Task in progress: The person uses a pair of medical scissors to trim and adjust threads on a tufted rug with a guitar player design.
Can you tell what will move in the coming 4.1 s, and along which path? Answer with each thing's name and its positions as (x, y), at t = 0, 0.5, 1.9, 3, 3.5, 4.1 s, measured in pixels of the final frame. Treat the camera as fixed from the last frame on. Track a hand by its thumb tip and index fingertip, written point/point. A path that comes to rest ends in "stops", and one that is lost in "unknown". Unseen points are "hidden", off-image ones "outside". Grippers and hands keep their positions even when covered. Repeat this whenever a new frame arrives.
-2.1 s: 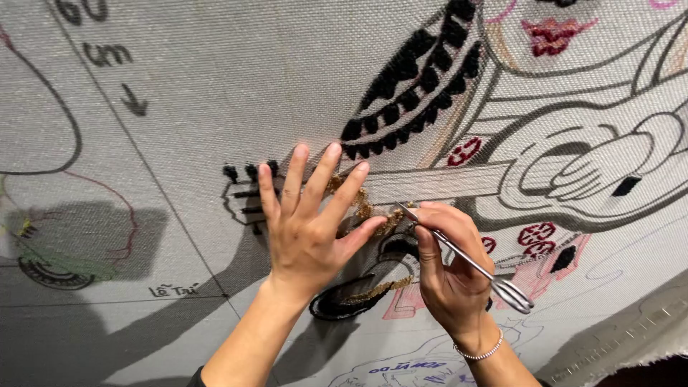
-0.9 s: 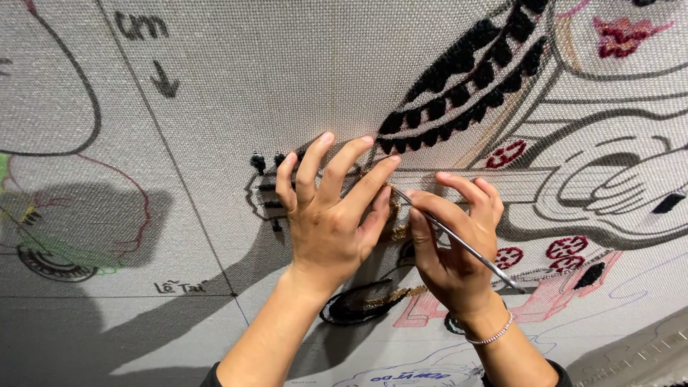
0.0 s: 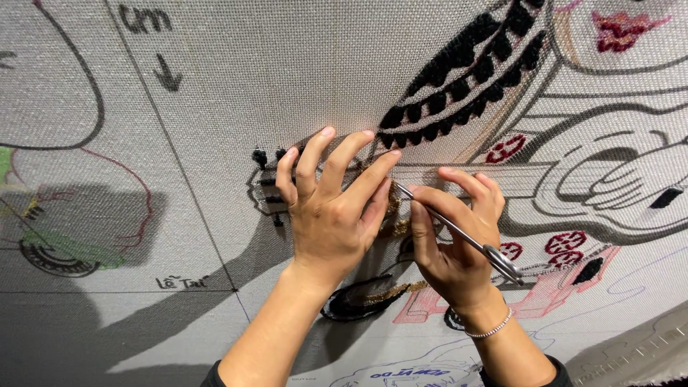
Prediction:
silver medical scissors: (462, 234) (471, 216) (480, 193) (470, 188) (471, 185) (467, 180)
left hand: (389, 181)/(393, 158) (379, 180)/(395, 138) (394, 149)/(405, 114) (371, 153)/(386, 112) (385, 142)/(383, 111) (364, 146)/(384, 106)
right hand: (412, 203)/(418, 194) (416, 185)/(422, 177) (428, 165)/(434, 156) (416, 159)/(419, 150) (415, 156)/(418, 149) (412, 150)/(415, 141)

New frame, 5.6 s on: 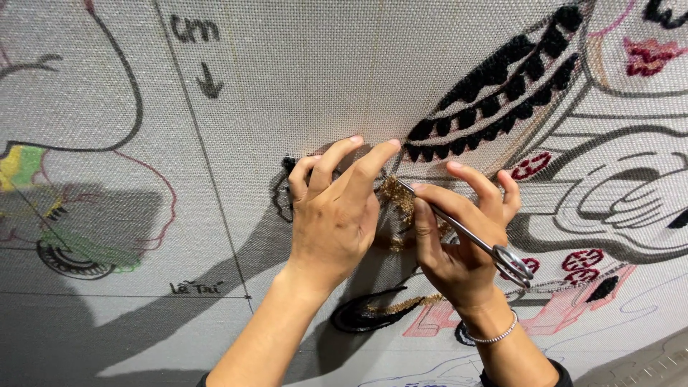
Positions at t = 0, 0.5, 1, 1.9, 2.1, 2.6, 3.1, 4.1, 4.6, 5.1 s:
left hand: (370, 188)/(392, 143) (380, 181)/(391, 143) (385, 181)/(389, 141) (390, 183)/(389, 140) (391, 184)/(389, 140) (404, 210)/(394, 144) (405, 215)/(400, 146) (394, 207)/(402, 147) (385, 208)/(376, 192) (387, 205)/(378, 195)
right hand: (419, 199)/(420, 193) (415, 197)/(415, 189) (412, 196)/(413, 188) (415, 197)/(416, 189) (411, 193)/(414, 184) (411, 191)/(412, 182) (412, 210)/(411, 204) stops

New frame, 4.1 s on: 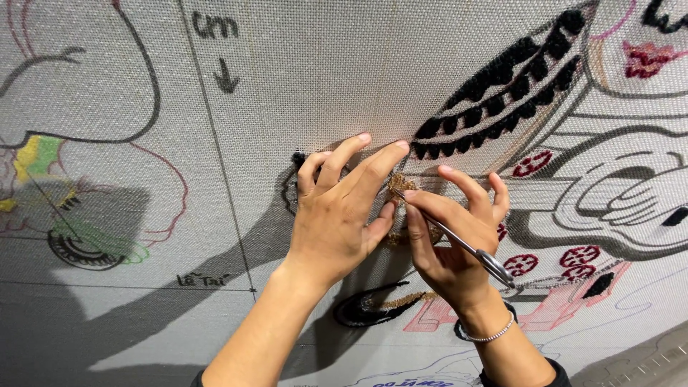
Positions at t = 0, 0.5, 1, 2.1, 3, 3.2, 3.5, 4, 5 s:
left hand: (394, 206)/(402, 148) (385, 206)/(377, 191) (387, 204)/(378, 194) (389, 192)/(379, 192) (388, 196)/(377, 192) (390, 198)/(376, 194) (374, 209)/(365, 203) (381, 212)/(372, 198) (381, 205)/(374, 194)

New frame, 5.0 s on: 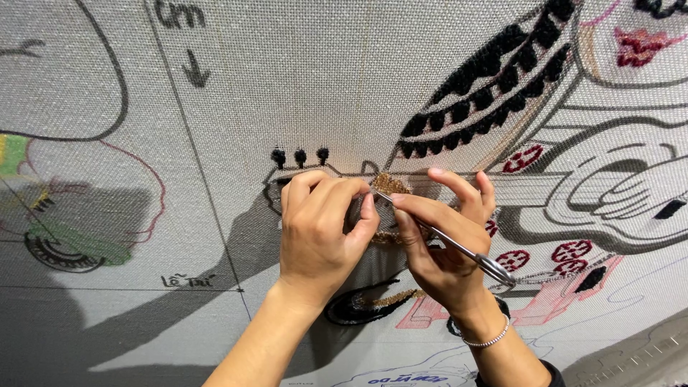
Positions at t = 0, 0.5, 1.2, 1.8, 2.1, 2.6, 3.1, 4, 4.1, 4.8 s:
silver medical scissors: (449, 241) (451, 244) (454, 235) (451, 229) (452, 229) (450, 230) (445, 227) (453, 223) stops
left hand: (372, 201)/(364, 189) (373, 202)/(365, 189) (365, 220)/(352, 213) (375, 196)/(368, 170) stops
right hand: (395, 211)/(394, 199) (397, 215)/(396, 206) (401, 207)/(400, 194) (400, 202)/(400, 190) (403, 200)/(402, 190) (400, 198)/(398, 190) stops

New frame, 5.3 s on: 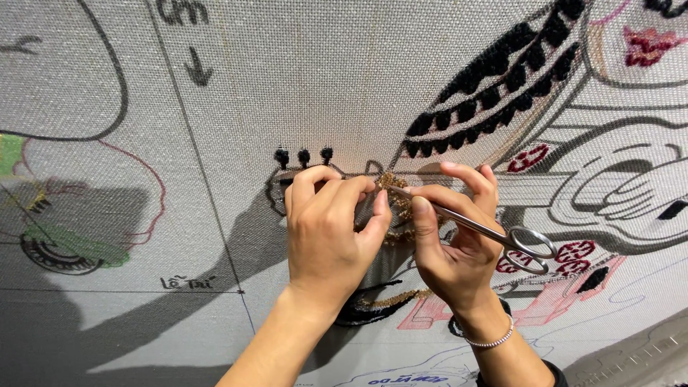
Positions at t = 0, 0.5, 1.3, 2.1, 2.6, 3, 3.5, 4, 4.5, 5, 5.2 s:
silver medical scissors: (473, 225) (475, 223) (469, 221) (465, 224) (459, 224) (477, 221) (481, 220) (473, 219) (469, 220) (466, 219) (485, 219)
left hand: (384, 198)/(371, 189) (387, 195)/(375, 197) (381, 218)/(366, 210) (378, 204)/(368, 194) (379, 203)/(368, 192) (384, 191)/(374, 190) (375, 211)/(367, 209) (381, 211)/(367, 207) (379, 201)/(371, 182) (382, 199)/(373, 184) (387, 193)/(377, 184)
right hand: (416, 200)/(414, 194) (417, 199)/(414, 192) (407, 199)/(405, 189) (406, 200)/(406, 188) (400, 204)/(399, 193) (421, 199)/(419, 192) (421, 198)/(419, 191) (415, 197)/(412, 188) (410, 200)/(410, 190) (408, 198)/(408, 190) (423, 196)/(420, 189)

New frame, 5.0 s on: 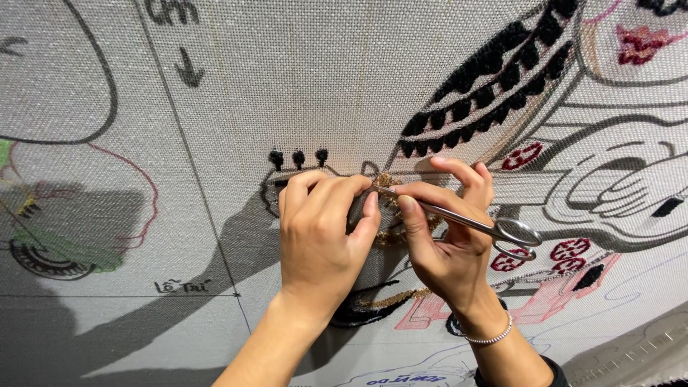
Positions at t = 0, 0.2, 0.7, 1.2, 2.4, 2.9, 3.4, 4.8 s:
silver medical scissors: (460, 219) (479, 218) (482, 216) (481, 214) (463, 216) (484, 230) (436, 245) (484, 212)
left hand: (375, 200)/(366, 185) (380, 194)/(370, 185) (378, 186)/(369, 183) (375, 212)/(364, 206) (378, 198)/(369, 180) (389, 229)/(388, 215) (363, 244)/(372, 240) (383, 199)/(375, 190)
right hand: (402, 199)/(402, 190) (417, 197)/(413, 189) (420, 194)/(416, 187) (421, 194)/(417, 183) (403, 195)/(401, 187) (439, 218)/(426, 210) (491, 242)/(469, 238) (423, 205)/(424, 193)

